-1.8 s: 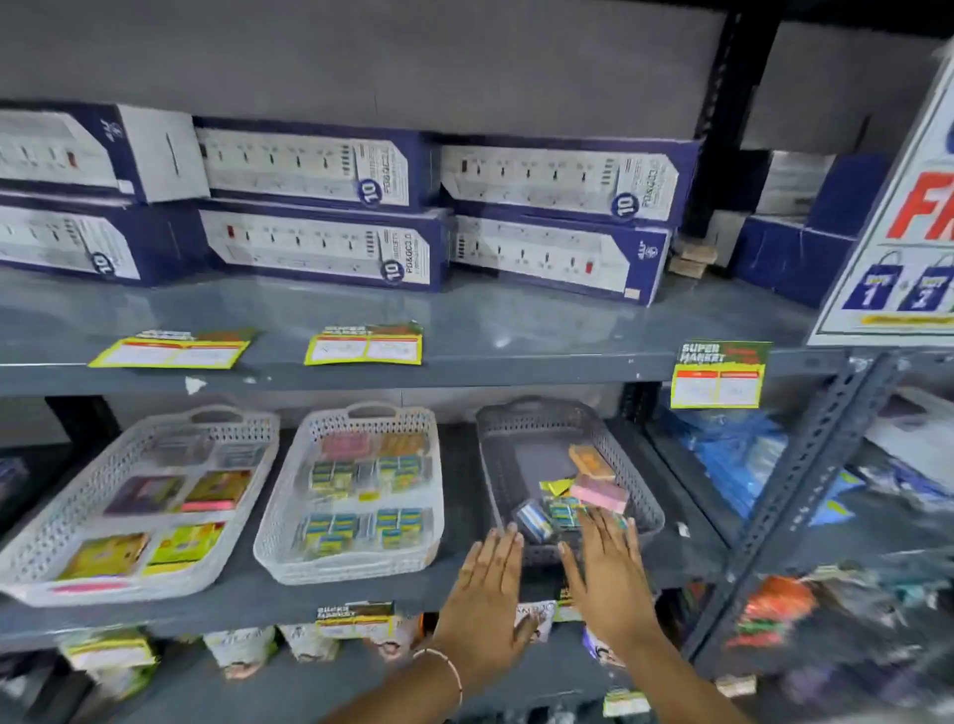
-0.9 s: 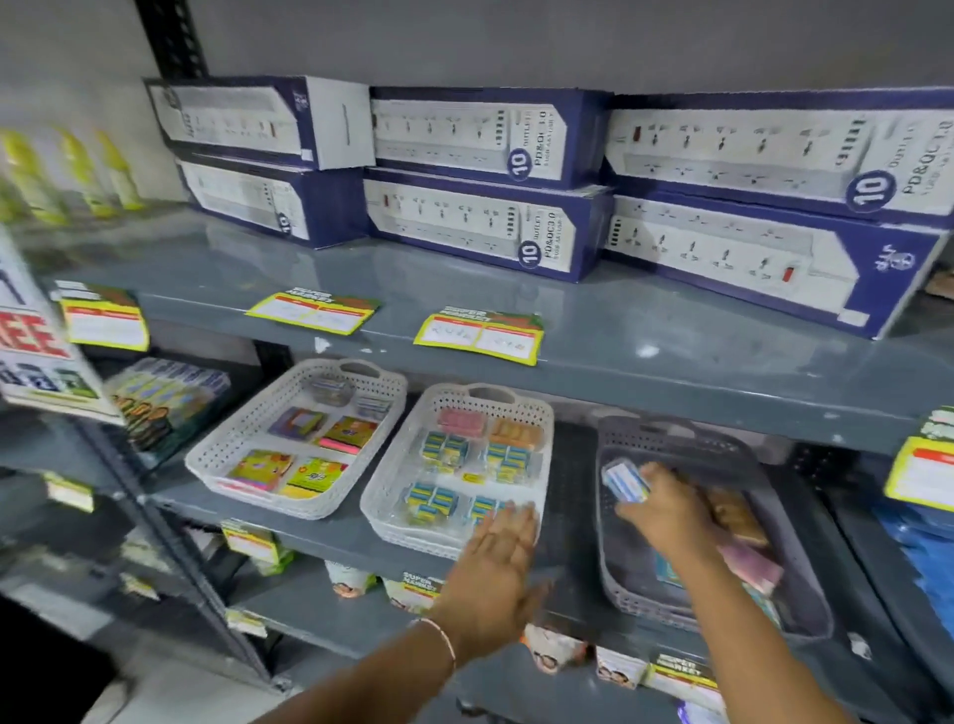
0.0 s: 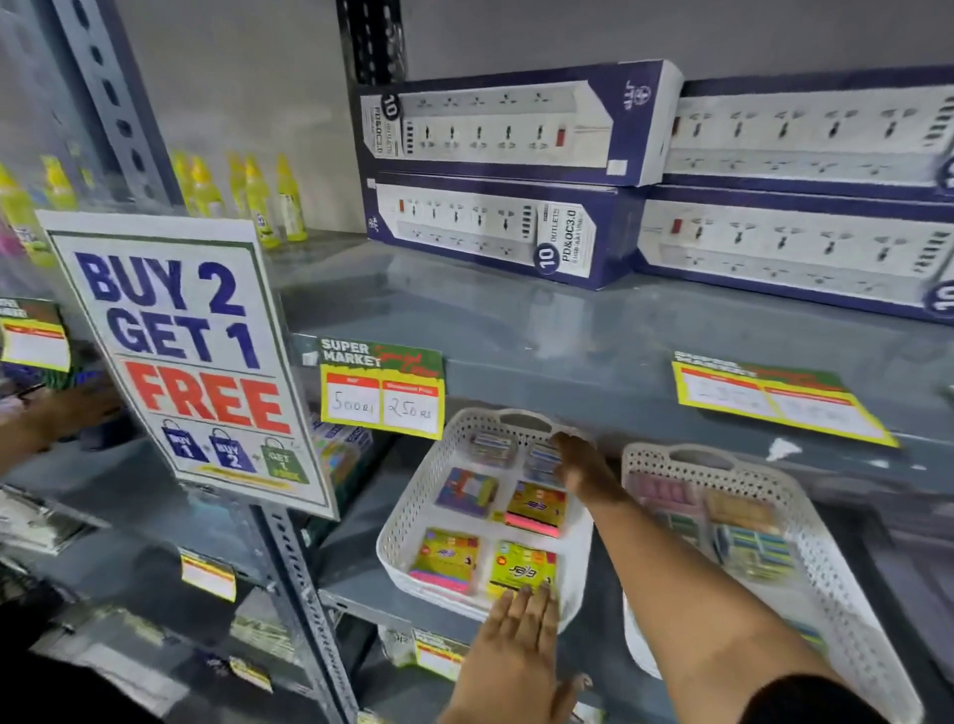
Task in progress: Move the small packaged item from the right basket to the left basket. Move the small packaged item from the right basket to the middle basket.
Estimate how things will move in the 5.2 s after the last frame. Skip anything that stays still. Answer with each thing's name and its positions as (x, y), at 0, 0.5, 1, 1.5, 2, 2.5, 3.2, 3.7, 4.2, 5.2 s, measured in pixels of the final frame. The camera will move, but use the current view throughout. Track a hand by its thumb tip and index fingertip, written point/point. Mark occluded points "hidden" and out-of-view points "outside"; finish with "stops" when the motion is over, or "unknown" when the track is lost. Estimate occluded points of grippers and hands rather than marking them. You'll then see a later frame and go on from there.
clear pack of blue and yellow items: outside outside outside outside outside outside (705, 598) (683, 607) (705, 618) (692, 620)
clear pack of blue and yellow items: outside outside outside outside outside outside (806, 598) (768, 628) (762, 628) (787, 637)
left hand: (583, 708)/(550, 639) (575, 686)/(538, 610) outside outside outside outside (676, 579)/(684, 572) (659, 576)/(657, 575) (715, 669)/(678, 580) (843, 631)/(806, 568)
right hand: (566, 468)/(558, 447) (558, 468)/(553, 443) outside/(946, 598) outside outside outside (840, 594)/(819, 572) (808, 612)/(780, 599) (799, 673)/(788, 631) (866, 623)/(851, 569)

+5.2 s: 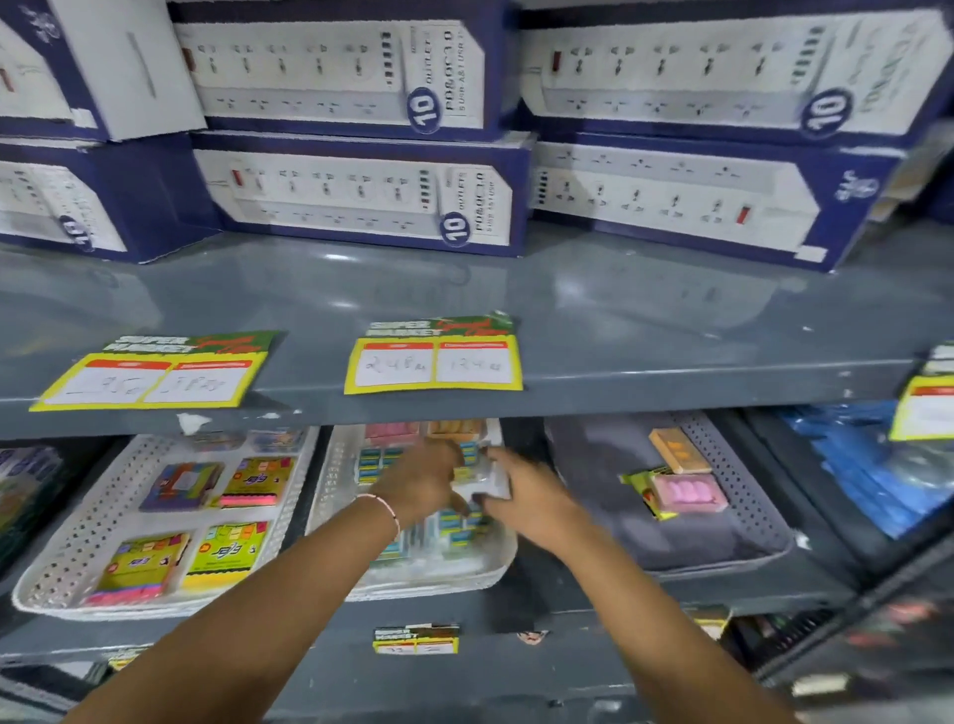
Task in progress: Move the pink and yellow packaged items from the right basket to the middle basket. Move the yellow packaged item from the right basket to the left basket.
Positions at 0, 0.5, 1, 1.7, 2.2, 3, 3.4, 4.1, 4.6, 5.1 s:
pink packaged item: (689, 493) (679, 494) (672, 495) (501, 435) (375, 409) (401, 419) (407, 417) (398, 422) (391, 426) (391, 426)
yellow-orange packaged item: (678, 451) (677, 447) (660, 443) (552, 416) (453, 413) (450, 418) (455, 416) (455, 421) stops
yellow sticky note pack: (645, 491) (645, 491) (645, 491) (645, 491) (645, 491) (645, 491) (645, 491) (664, 489) (600, 446) (238, 534)
left hand: (469, 514)/(457, 469) (699, 523)/(682, 488) (677, 506)/(672, 499) (478, 455)/(468, 436) (359, 433)/(349, 413) (371, 434)/(369, 421) (405, 428)/(408, 418) (673, 650)/(660, 582) (574, 622)/(561, 541) (253, 670)/(234, 609)
right hand: (478, 503)/(480, 461) (698, 454)/(709, 463) (692, 452)/(683, 453) (570, 446)/(555, 420) (470, 424)/(466, 419) (472, 411)/(461, 399) (480, 414)/(473, 398) (657, 513)/(690, 497) (609, 442)/(611, 432) (246, 518)/(234, 504)

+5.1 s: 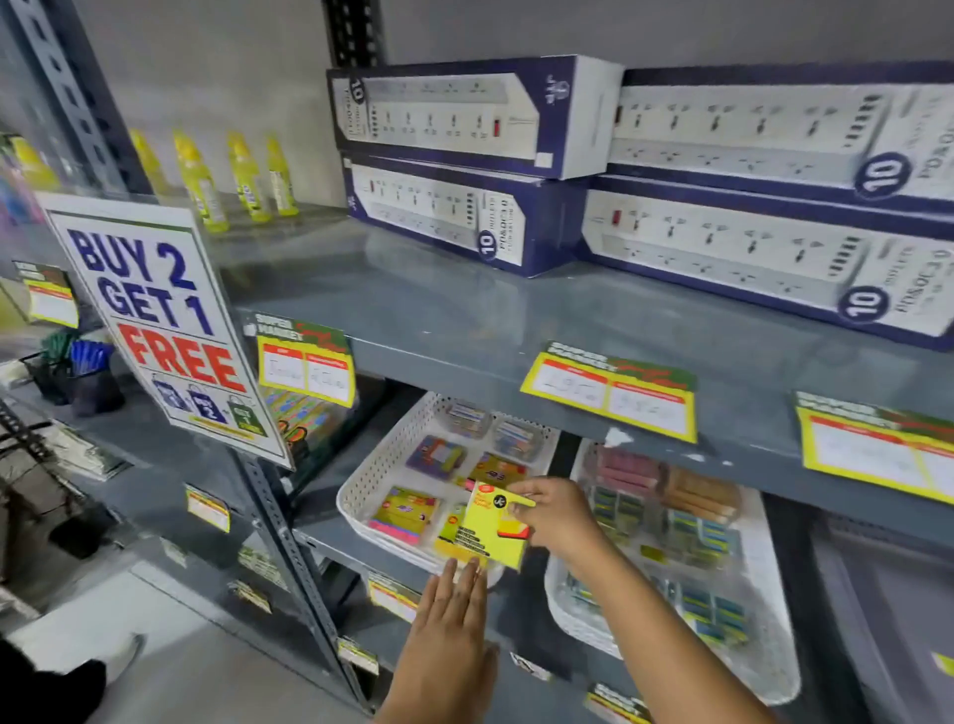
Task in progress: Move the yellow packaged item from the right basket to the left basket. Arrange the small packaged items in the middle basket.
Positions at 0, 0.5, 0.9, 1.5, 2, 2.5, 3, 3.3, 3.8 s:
clear pack of blue and yellow items: (584, 591) (584, 591) (584, 591) (584, 591) (600, 582) (632, 526) (626, 581) (625, 579) (633, 581)
yellow sticky note pack: (496, 524) (462, 532) stops
left hand: (494, 660)/(478, 591) (452, 618)/(465, 593) (481, 646)/(478, 593) (584, 691)/(591, 632) (595, 706)/(604, 637) (596, 527)/(613, 536) (612, 536)/(601, 560) (615, 536)/(593, 554) (607, 543)/(593, 523)
right hand: (507, 513)/(500, 496) (489, 505)/(486, 499) (531, 506)/(518, 489) (622, 614)/(630, 555) (600, 611)/(607, 541) (632, 529)/(639, 532) (658, 608)/(649, 600) (653, 604)/(650, 594) (683, 572)/(677, 567)

